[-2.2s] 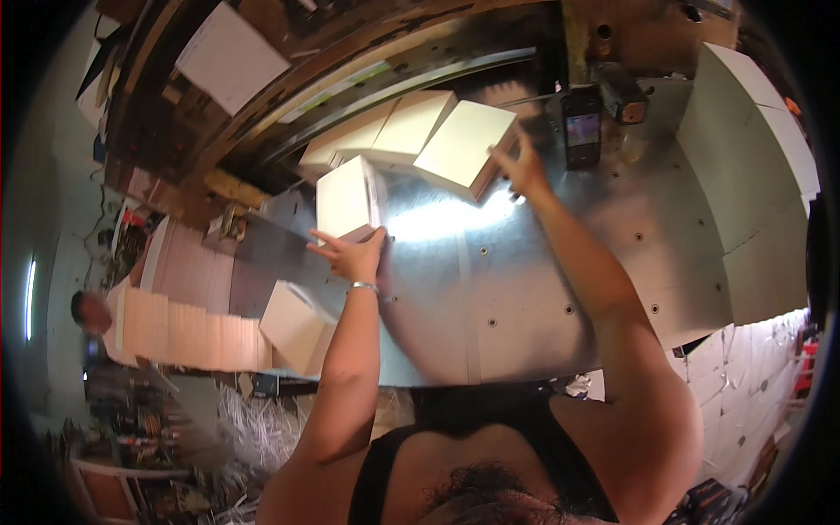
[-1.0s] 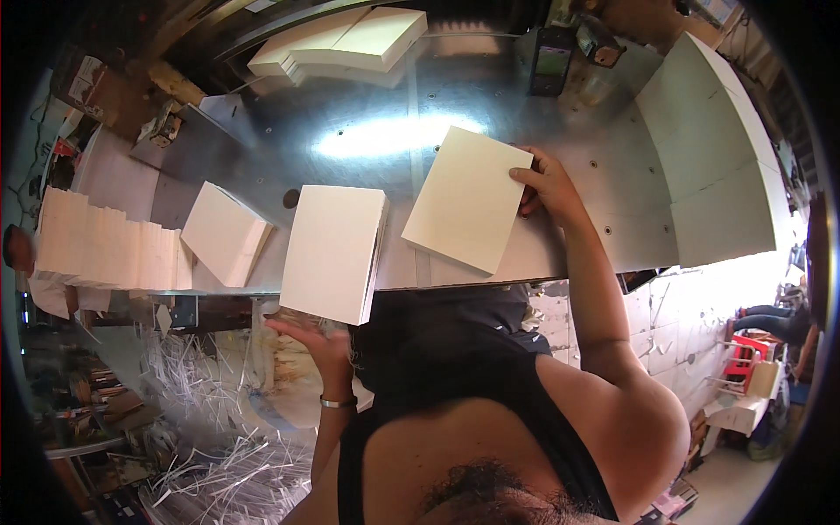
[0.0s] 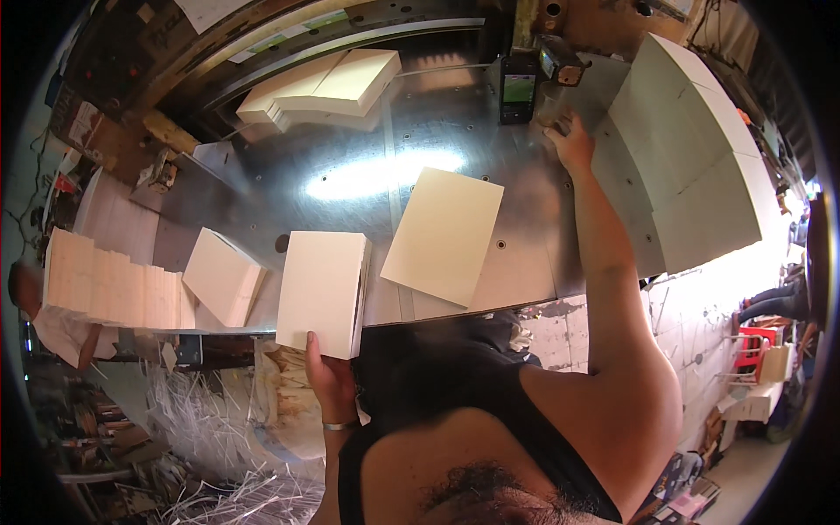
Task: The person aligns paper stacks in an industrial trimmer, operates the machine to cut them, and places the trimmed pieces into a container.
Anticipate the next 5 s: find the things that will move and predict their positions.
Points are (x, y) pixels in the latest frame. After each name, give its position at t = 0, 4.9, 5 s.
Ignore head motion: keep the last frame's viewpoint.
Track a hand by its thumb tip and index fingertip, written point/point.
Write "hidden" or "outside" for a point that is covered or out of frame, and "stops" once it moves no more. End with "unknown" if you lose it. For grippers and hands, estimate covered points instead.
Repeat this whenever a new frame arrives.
left hand: (309, 335)/(320, 315) (251, 391)/(236, 377) (248, 397)/(238, 386)

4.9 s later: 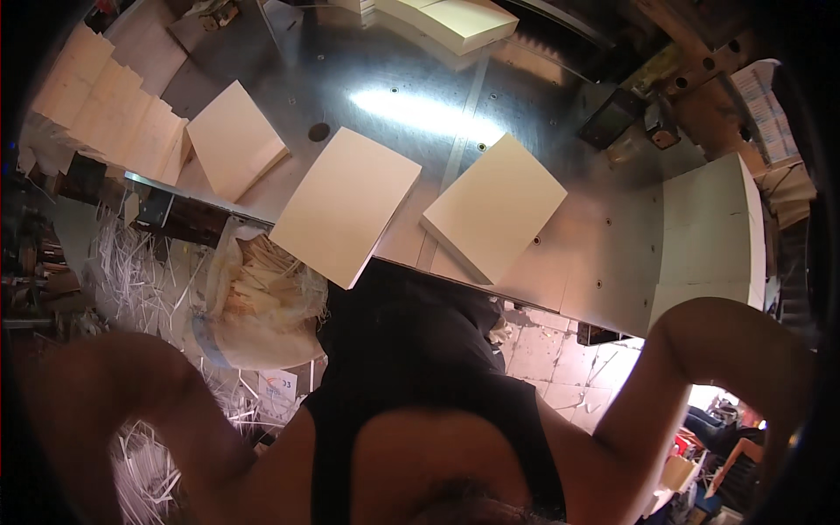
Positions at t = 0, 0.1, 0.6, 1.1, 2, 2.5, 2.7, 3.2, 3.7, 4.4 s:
cream paper stack: (346, 206) (346, 206) (338, 208) (295, 201) (488, 191) (448, 202) (410, 213) (349, 262) (408, 241) (445, 218)
cream paper stack: (495, 210) (495, 210) (495, 210) (495, 210) (495, 210) (468, 264) (434, 274) (407, 230) (390, 181) (439, 172)
left hand: (218, 283)/(203, 261) (210, 288)/(200, 270) (286, 261)/(316, 243) (244, 266)/(264, 237) (439, 230)/(449, 217) (308, 262)/(310, 238) (294, 265)/(328, 249) (286, 297)/(312, 282) (342, 287)/(318, 200) (375, 242)/(355, 158)

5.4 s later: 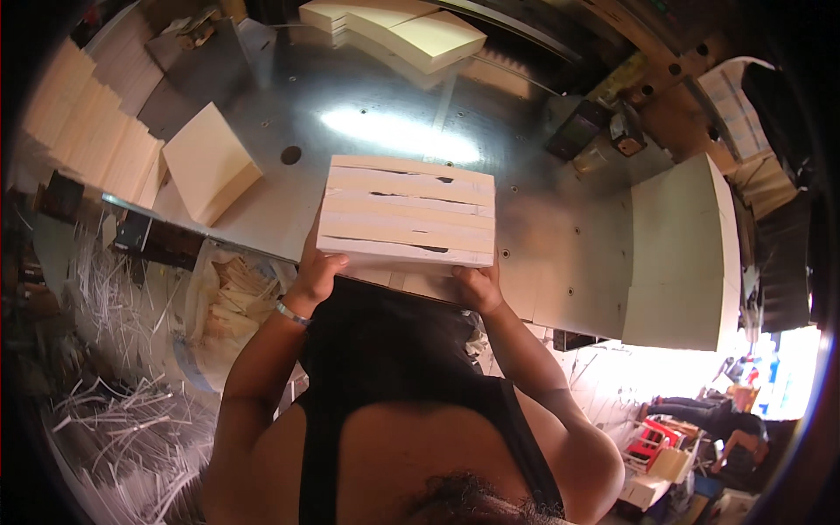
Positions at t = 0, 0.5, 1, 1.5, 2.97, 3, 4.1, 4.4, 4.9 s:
cream paper stack: (406, 236) (403, 234) (403, 215) (402, 206) (626, 252) (627, 250) (643, 203) stops
cream paper stack: (411, 185) (404, 183) (402, 224) (400, 258) (585, 249) (585, 247) (607, 197) (611, 193) (613, 186)
left hand: (340, 257)/(341, 206) (340, 254)/(334, 182) (328, 174)/(340, 177) (332, 163)/(334, 174) (464, 295)/(484, 249) (463, 296)/(482, 250) (461, 307)/(478, 260) (458, 300)/(477, 253) (452, 300)/(473, 255)
right hand: (460, 273)/(464, 222) (450, 267)/(483, 184) (468, 221)/(476, 196) (471, 204)/(460, 211) (615, 288)/(618, 303) (617, 285)/(619, 301) (634, 226)/(635, 247) (633, 217)/(643, 249) (622, 209)/(640, 242)

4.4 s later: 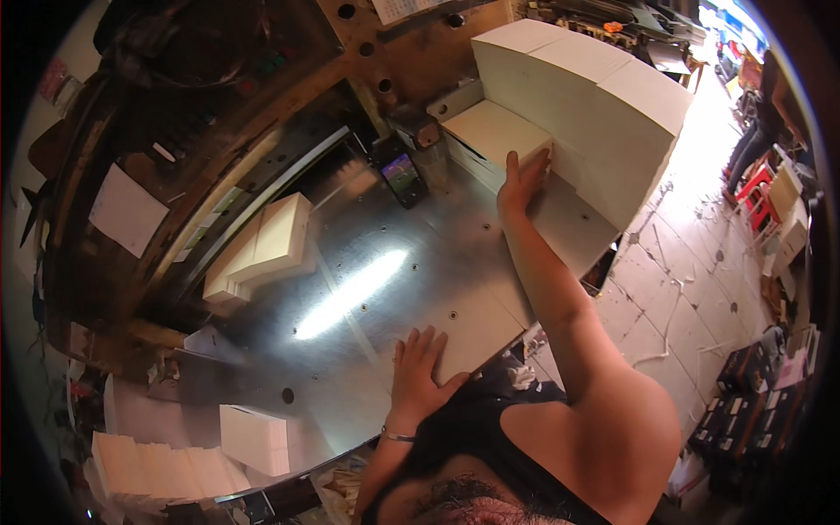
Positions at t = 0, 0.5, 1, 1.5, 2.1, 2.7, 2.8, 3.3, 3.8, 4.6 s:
cream paper stack: (222, 285) (222, 285) (222, 285) (222, 285) (222, 285) (237, 284) (226, 294) (242, 296) (300, 338) (364, 354)
cream paper stack: (244, 255) (244, 255) (244, 255) (244, 255) (244, 255) (244, 255) (244, 255) (274, 270) (356, 311) (433, 318)
cream paper stack: (282, 231) (282, 231) (282, 231) (282, 231) (282, 231) (282, 231) (281, 239) (329, 253) (434, 303) (518, 302)
right hand: (510, 153)/(550, 152) (498, 159)/(542, 152) (488, 161)/(538, 152) (516, 154)/(551, 148) (478, 226)/(489, 201) (316, 223)/(320, 200) (314, 224)/(316, 205) (344, 267)/(350, 231) (457, 342)/(474, 285) (564, 308)/(557, 293)

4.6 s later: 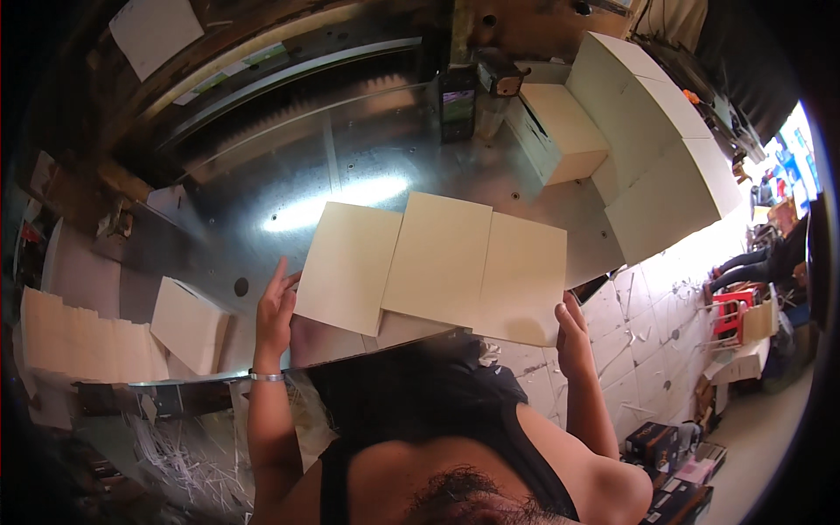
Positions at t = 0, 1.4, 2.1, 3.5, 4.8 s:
cream paper stack: (346, 268) (351, 264) (347, 263) (296, 223) (296, 223)
cream paper stack: (438, 259) (394, 279) (394, 279) hidden (399, 248)
cream paper stack: (521, 280) (488, 219) (455, 251) (344, 325) (416, 294)
left hand: (298, 288)/(288, 260) (321, 304)/(288, 266) (317, 303)/(285, 269) (269, 394)/(270, 368) (368, 337)/(332, 256)
right hand: (559, 304)/(552, 288) (550, 258)/(526, 242) (530, 234)/(533, 203) (392, 324)/(400, 280) (481, 302)/(474, 205)

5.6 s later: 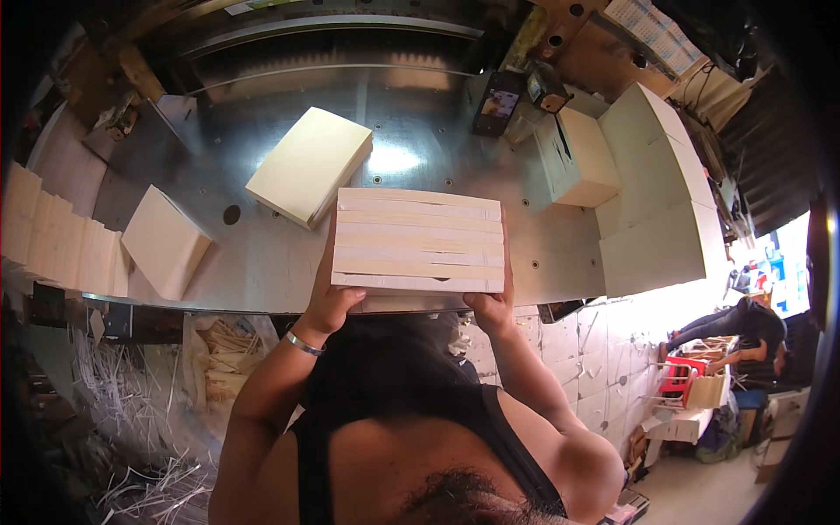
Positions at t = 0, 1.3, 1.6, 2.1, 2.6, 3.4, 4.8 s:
cream paper stack: (420, 214) (407, 218) (394, 225) (385, 228) (375, 227) (356, 225) (311, 224)
cream paper stack: (417, 266) (407, 271) (396, 275) (386, 283) (376, 281) (362, 280) (324, 281)
left hand: (355, 287)/(358, 233) (341, 294)/(345, 250) (337, 302)/(335, 260) (325, 306)/(322, 267) (316, 305)/(310, 272) (311, 314)/(284, 234) (298, 323)/(282, 274)
right hand: (469, 296)/(494, 216) (461, 297)/(466, 243) (449, 299)/(456, 247) (442, 305)/(456, 238) (435, 305)/(453, 226) (421, 295)/(431, 203) (384, 292)/(373, 197)

